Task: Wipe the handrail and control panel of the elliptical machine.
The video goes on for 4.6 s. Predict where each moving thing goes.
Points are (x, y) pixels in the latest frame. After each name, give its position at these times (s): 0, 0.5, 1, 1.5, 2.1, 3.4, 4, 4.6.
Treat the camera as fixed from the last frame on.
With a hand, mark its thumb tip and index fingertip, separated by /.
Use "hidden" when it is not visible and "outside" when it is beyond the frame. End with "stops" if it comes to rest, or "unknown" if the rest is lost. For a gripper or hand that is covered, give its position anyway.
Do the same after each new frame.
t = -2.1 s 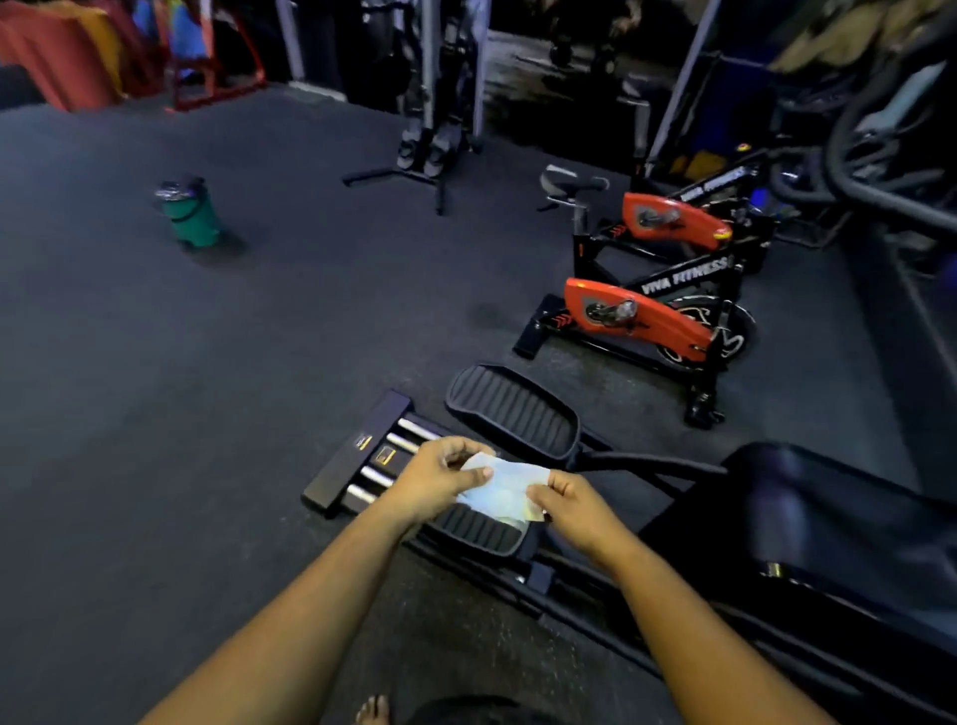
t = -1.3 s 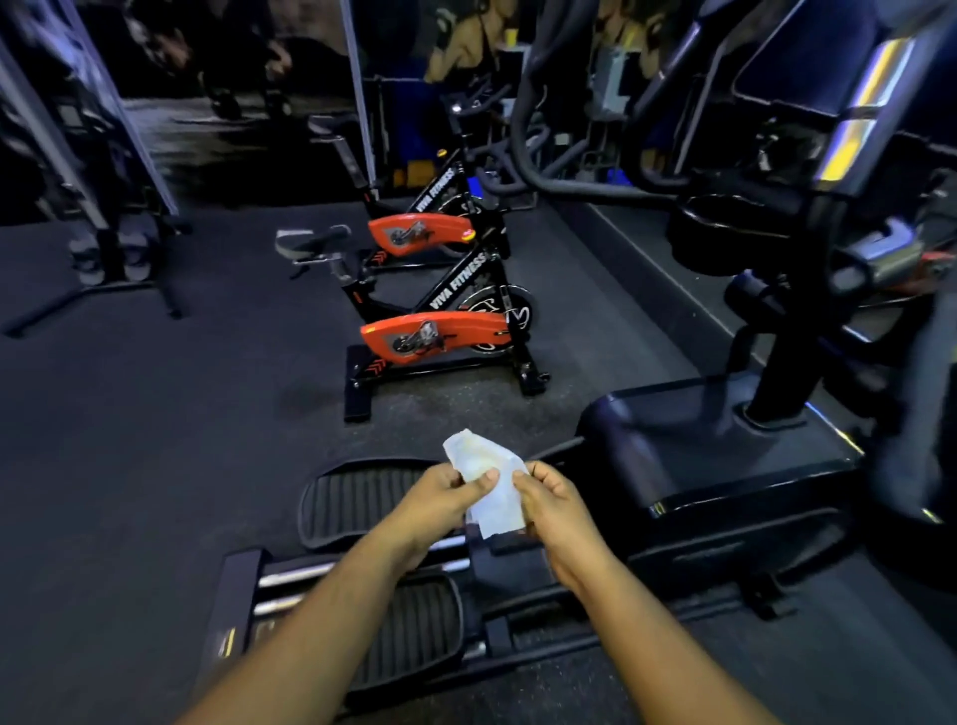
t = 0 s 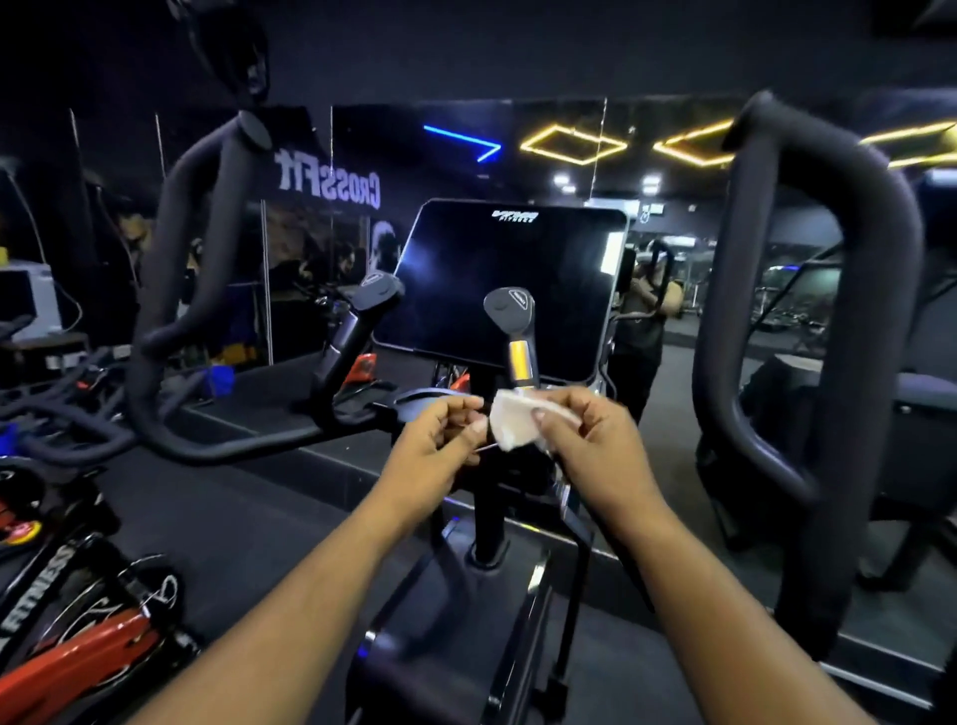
white cleaning wipe: (523, 417) (513, 305) (503, 307) (503, 308) (511, 352) (543, 417) (527, 388) (523, 360)
left hand: (480, 427)/(482, 406) (461, 334)/(523, 350) (498, 411)/(493, 378) (486, 451)/(480, 411) stops
right hand: (538, 412)/(531, 404) (519, 357)/(506, 313) (507, 361)/(501, 314) (488, 377)/(500, 315) (491, 426)/(510, 359) (508, 435)/(527, 387) (501, 443)/(521, 389) (471, 446)/(496, 361)

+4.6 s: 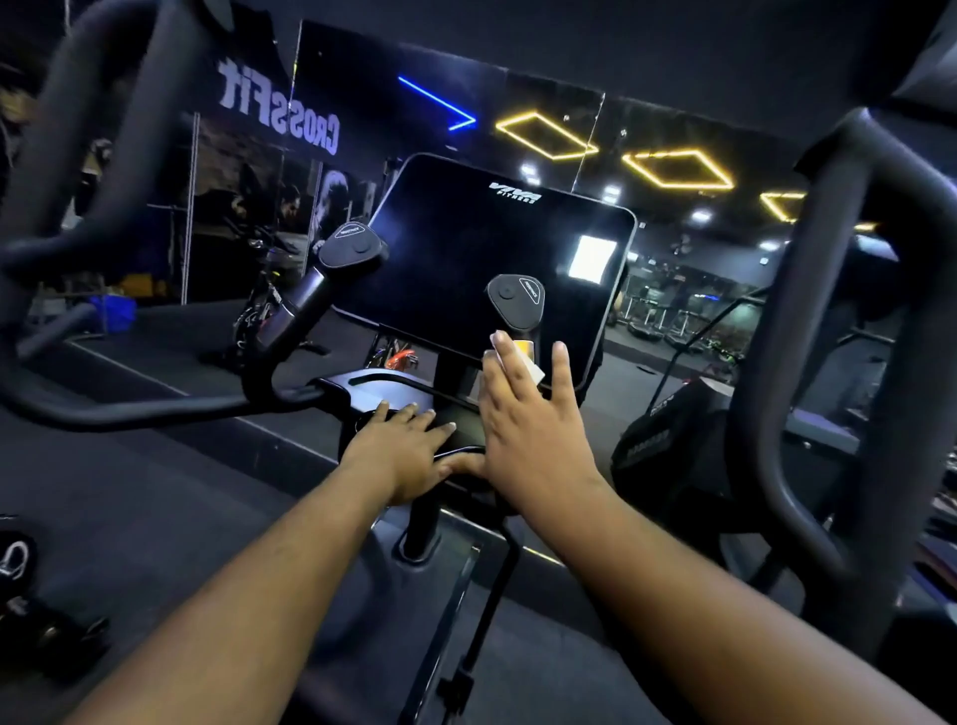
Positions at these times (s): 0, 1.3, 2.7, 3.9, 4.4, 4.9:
white cleaning wipe: (522, 363) hidden (484, 266) (395, 212) (394, 203) (432, 177)
left hand: (456, 458)/(450, 417) (455, 453)/(452, 415) (410, 399)/(395, 368) (405, 391)/(371, 357) stops
right hand: (448, 456)/(489, 359) (492, 337)/(517, 270) (491, 292)/(488, 266) (379, 263)/(384, 212) (377, 242)/(382, 201) (418, 209)/(423, 168)

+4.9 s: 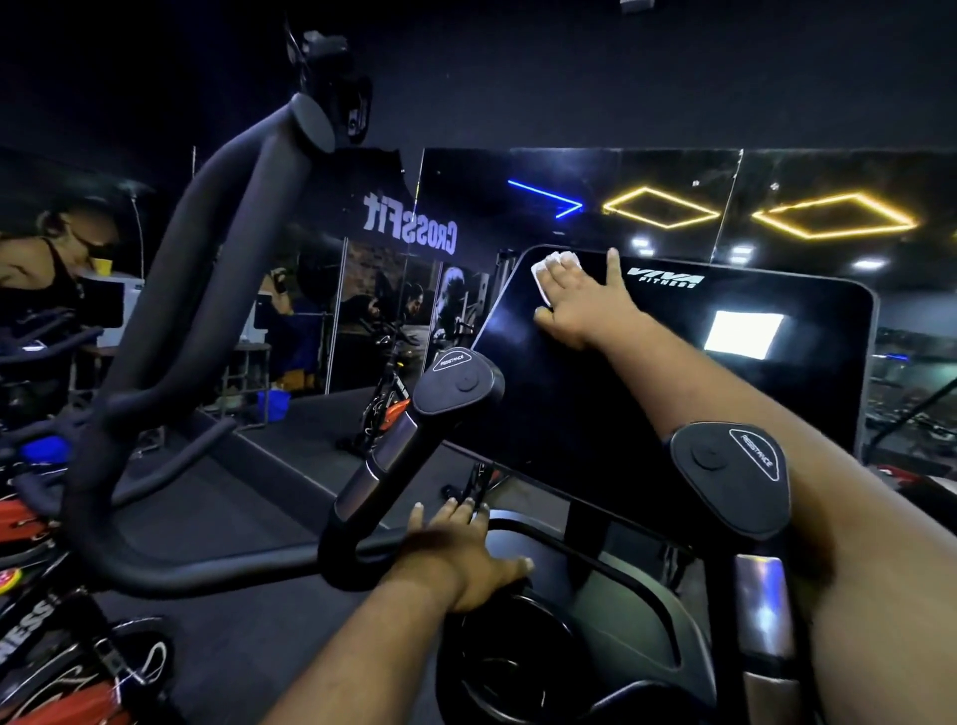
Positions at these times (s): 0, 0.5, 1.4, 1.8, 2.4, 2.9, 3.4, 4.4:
white cleaning wipe: (553, 271) (529, 310) (540, 292) (522, 378) (624, 406) (794, 448) (838, 359) (846, 321)
left hand: (528, 553)/(484, 494) (511, 443)/(490, 396) (505, 444)/(495, 387) (508, 447)/(493, 390) (547, 452)/(533, 387) (643, 462)/(636, 388) (656, 463)/(639, 385) (658, 463)/(638, 384)
right hand: (538, 308)/(542, 261) (523, 350)/(517, 300) (524, 335)/(530, 281) (514, 431)/(507, 366) (620, 452)/(622, 401) (734, 510)/(768, 433) (744, 398)/(824, 349) (764, 362)/(839, 309)

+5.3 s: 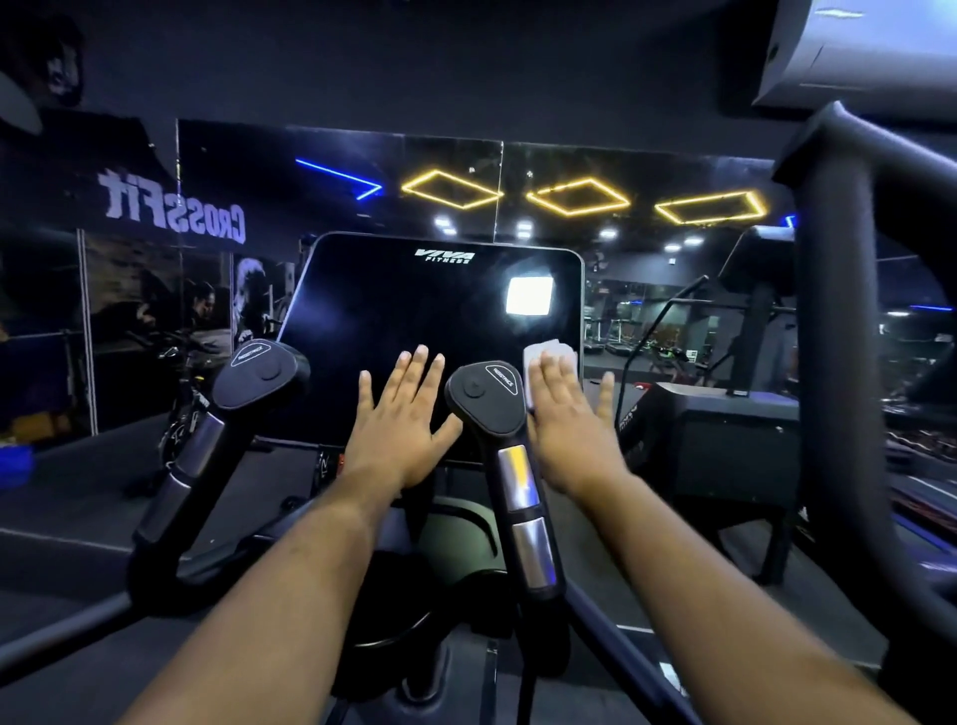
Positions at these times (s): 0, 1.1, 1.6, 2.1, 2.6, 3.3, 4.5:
white cleaning wipe: (547, 362) (555, 275) (541, 284) (490, 321) (423, 290) (373, 289) (474, 294)
left hand: (453, 411)/(435, 353) (454, 410)/(428, 347) (455, 410)/(428, 346) (453, 413)/(428, 347) (453, 410)/(400, 347) (403, 403)/(341, 336) (408, 406)/(332, 344)
right hand: (522, 405)/(536, 360) (519, 319)/(550, 274) (497, 315)/(536, 273) (456, 344)/(494, 290) (408, 319)/(413, 271) (360, 318)/(362, 268) (471, 314)/(469, 273)

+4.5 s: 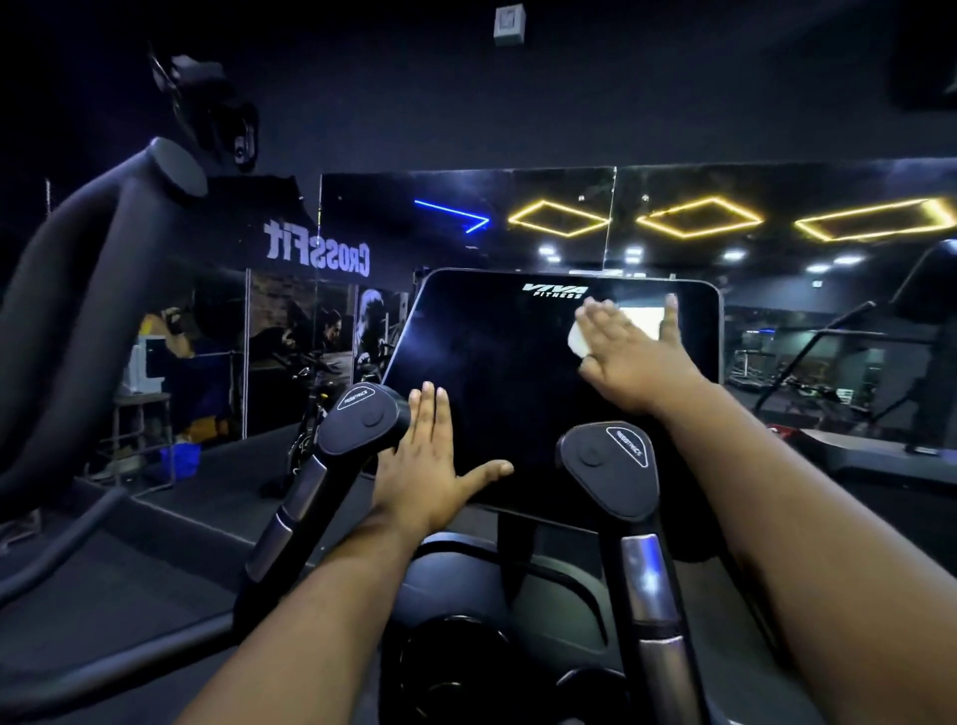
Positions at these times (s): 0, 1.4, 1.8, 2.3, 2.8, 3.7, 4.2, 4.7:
white cleaning wipe: (585, 332) (438, 430) (557, 494) (673, 562) outside (501, 710) outside hidden
left hand: (509, 457)/(434, 383) (456, 512)/(394, 430) (519, 576)/(482, 473) (506, 678)/(455, 578) outside/(455, 633) outside/(411, 629) outside/(510, 608) (532, 682)/(491, 582)
right hand: (581, 355)/(580, 308) (439, 456)/(423, 411) (566, 553)/(556, 471) (685, 587)/(654, 549) outside outside/(505, 643) outside (615, 644)/(614, 649)

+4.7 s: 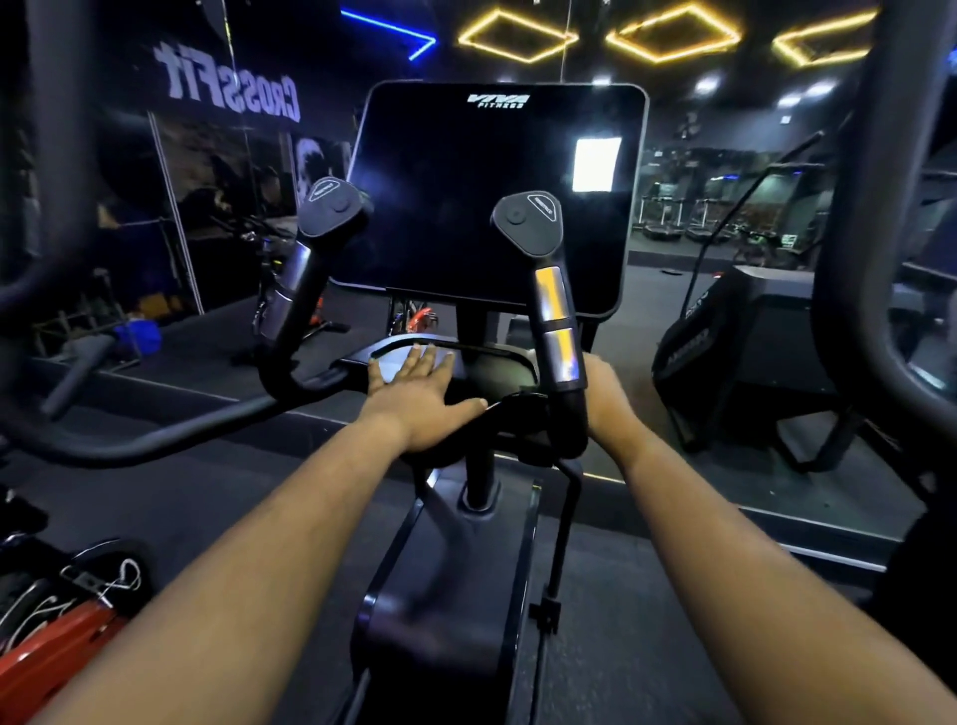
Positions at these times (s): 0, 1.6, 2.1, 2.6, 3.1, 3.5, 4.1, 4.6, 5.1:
white cleaning wipe: hidden (377, 349) (420, 361) (467, 375) (518, 390) (536, 435) (577, 536) outside hidden
left hand: (483, 398)/(452, 350) (479, 396)/(410, 357) (483, 402)/(409, 354) (482, 403)/(412, 362) (479, 404)/(420, 360) (472, 405)/(427, 370) (582, 588)/(537, 523) outside unknown
right hand: (541, 376)/(541, 380) (367, 351)/(362, 341) unknown

